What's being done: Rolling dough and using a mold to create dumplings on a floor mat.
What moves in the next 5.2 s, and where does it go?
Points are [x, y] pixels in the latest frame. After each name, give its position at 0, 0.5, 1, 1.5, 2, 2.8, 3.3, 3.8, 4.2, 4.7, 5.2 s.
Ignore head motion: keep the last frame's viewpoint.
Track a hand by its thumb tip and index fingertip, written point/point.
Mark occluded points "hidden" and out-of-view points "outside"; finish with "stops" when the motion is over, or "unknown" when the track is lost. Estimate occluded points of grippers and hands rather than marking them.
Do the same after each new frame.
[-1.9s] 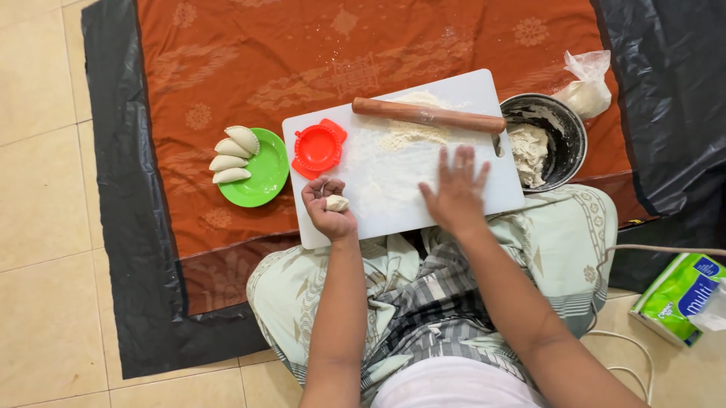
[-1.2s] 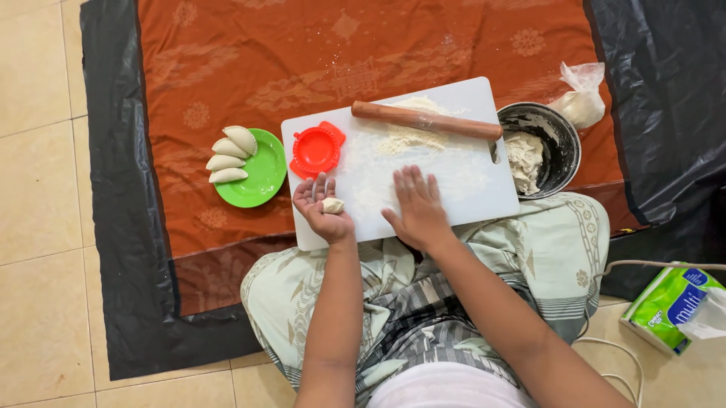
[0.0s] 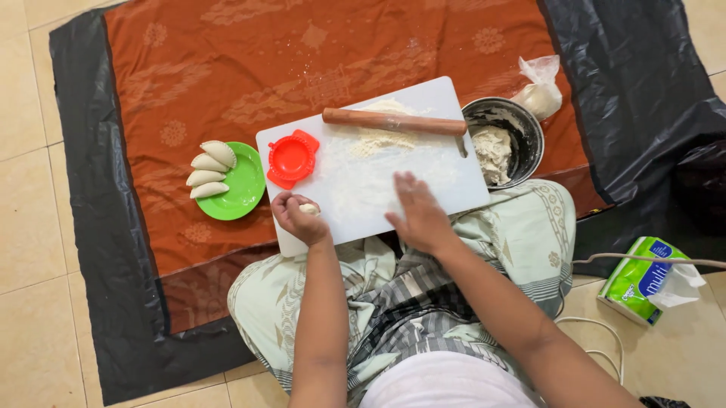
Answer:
small white dough ball: [309, 209] [305, 203] [295, 190] [374, 193] [451, 194] [356, 182] hidden hidden hidden [394, 188] [355, 202]
left hand: [290, 198]/[287, 193] [270, 202]/[289, 185] [288, 187]/[277, 184] [369, 205]/[356, 184] [353, 198]/[340, 183] [328, 157]/[358, 167] [364, 187]/[377, 179] [350, 177]/[360, 200] [334, 181]/[355, 175] [388, 191]/[388, 172] [332, 183]/[359, 192]
right hand: [386, 215]/[398, 174] [344, 252]/[346, 208] [347, 243]/[341, 208] [405, 189]/[392, 167] [479, 163]/[453, 199] [393, 205]/[372, 172] [400, 180]/[398, 191] [400, 197]/[373, 189] [377, 193]/[367, 196] [413, 173]/[401, 163] [373, 205]/[354, 180]

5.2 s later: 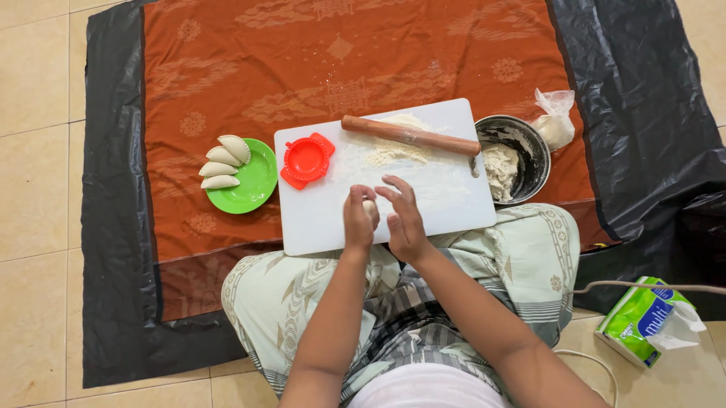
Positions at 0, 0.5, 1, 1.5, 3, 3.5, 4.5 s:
small white dough ball: [370, 210] [386, 207] [402, 205] [417, 202] [425, 213] [365, 215] hidden
left hand: [349, 189]/[375, 201] [385, 195]/[395, 188] [369, 189]/[373, 214] [393, 202]/[402, 198] [388, 203]/[394, 194] [355, 193]/[368, 214] [365, 198]/[376, 201]
right hand: [391, 214]/[374, 188] [424, 186]/[419, 202] [405, 209]/[384, 202] [412, 196]/[412, 191] [407, 201]/[417, 207] [400, 219]/[382, 214] [414, 227]/[398, 190]

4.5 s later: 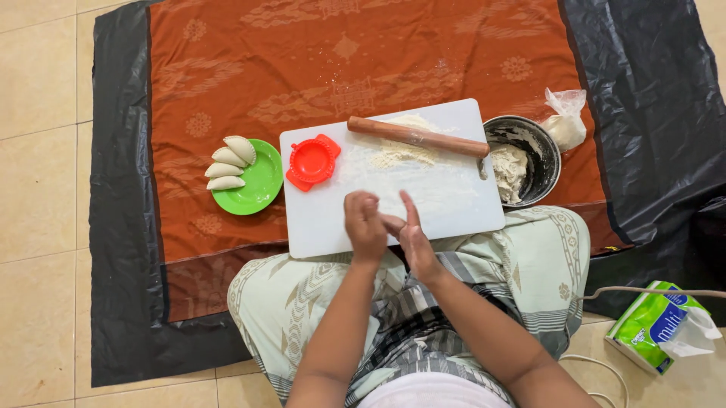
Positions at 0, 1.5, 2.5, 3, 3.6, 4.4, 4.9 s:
small white dough ball: hidden [377, 227] hidden hidden [412, 206] [415, 210] [416, 212]
left hand: [368, 198]/[380, 201] [369, 205]/[383, 225] [364, 200]/[374, 208] [369, 194]/[382, 188] [408, 210]/[410, 191] [371, 195]/[399, 189] [408, 214]/[411, 194]
right hand: [418, 227]/[402, 190] [402, 237]/[388, 211] [407, 224]/[393, 194] [403, 212]/[391, 211] [434, 199]/[416, 182] [414, 201]/[408, 216] [438, 192]/[416, 193]

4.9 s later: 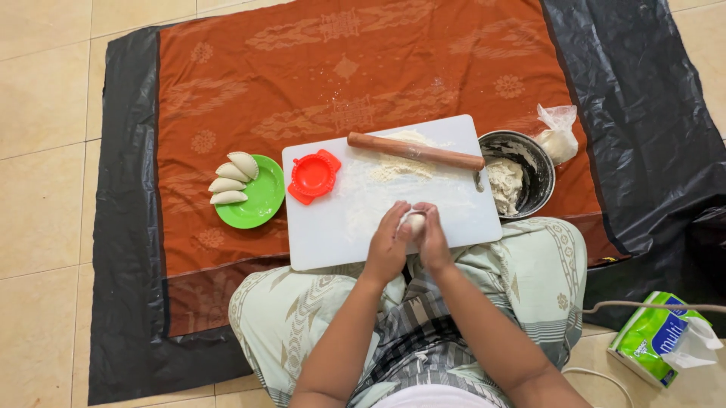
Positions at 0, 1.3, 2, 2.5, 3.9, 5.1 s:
small white dough ball: [415, 223] [420, 232] [387, 232] hidden [418, 228] [430, 221]
left hand: [407, 225]/[410, 206] [407, 226]/[411, 213] [373, 210]/[387, 212] [386, 214]/[391, 208] [404, 225]/[398, 199] [383, 215]/[396, 209]
right hand: [436, 204]/[414, 205] [431, 204]/[413, 231] [398, 241]/[388, 214] [417, 212]/[417, 241] [428, 206]/[422, 205] [420, 214]/[418, 215]

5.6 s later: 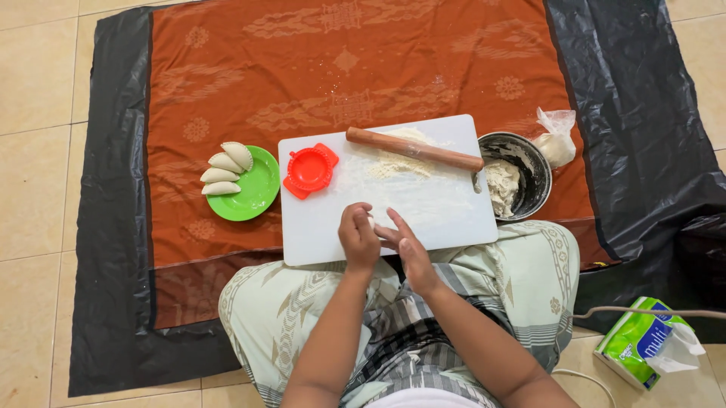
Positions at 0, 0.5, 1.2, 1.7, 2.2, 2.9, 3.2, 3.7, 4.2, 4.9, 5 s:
small white dough ball: [370, 221] [397, 224] [432, 227] [427, 221] [416, 234] [391, 233] [381, 232] [417, 241] hidden hidden hidden
left hand: [356, 209]/[371, 210] [383, 207]/[388, 203] [365, 203]/[375, 196] [377, 207]/[383, 205] [375, 207]/[383, 207] [360, 209]/[372, 217] [370, 213]/[387, 215] [381, 219]/[388, 211] [358, 212]/[362, 233] [374, 231]/[396, 211] [380, 242]/[402, 213]
right hand: [405, 240]/[390, 209] [397, 234]/[385, 222] [439, 204]/[428, 216] [411, 212]/[413, 216] [397, 228]/[403, 227] [392, 239]/[380, 213] [392, 244]/[382, 217] [423, 219]/[408, 228] [381, 264]/[380, 233] [413, 225]/[404, 218] [416, 221]/[407, 218]

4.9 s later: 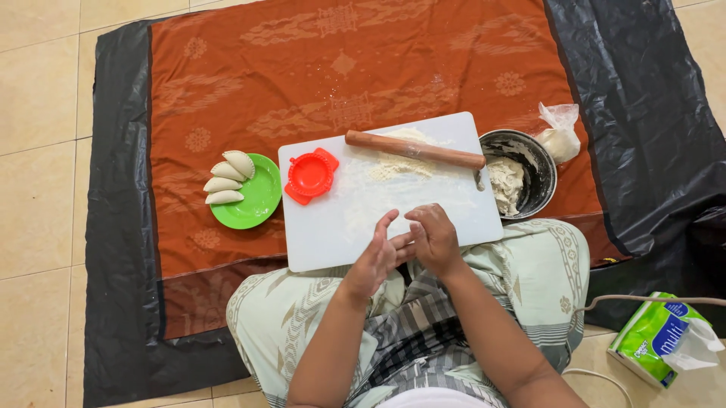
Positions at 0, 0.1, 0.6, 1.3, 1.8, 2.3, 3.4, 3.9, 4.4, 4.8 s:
small white dough ball: hidden hidden [438, 227] [383, 242] [425, 242] hidden [417, 226] [372, 231] hidden hidden
left hand: [375, 230]/[397, 210] [381, 241]/[402, 212] [381, 220]/[386, 211] [357, 214]/[386, 220] [382, 222]/[394, 217] [362, 218]/[371, 220] [407, 228]/[398, 202] [347, 213]/[378, 227] [368, 217]/[391, 217] [395, 219]/[392, 202]
right hand: [413, 223]/[404, 217] [416, 219]/[407, 216] [427, 212]/[425, 203] [391, 256]/[380, 228] [428, 220]/[415, 232] [403, 240]/[385, 214] [441, 212]/[429, 198] [398, 249]/[388, 226] [411, 220]/[412, 236] [418, 229]/[401, 199]

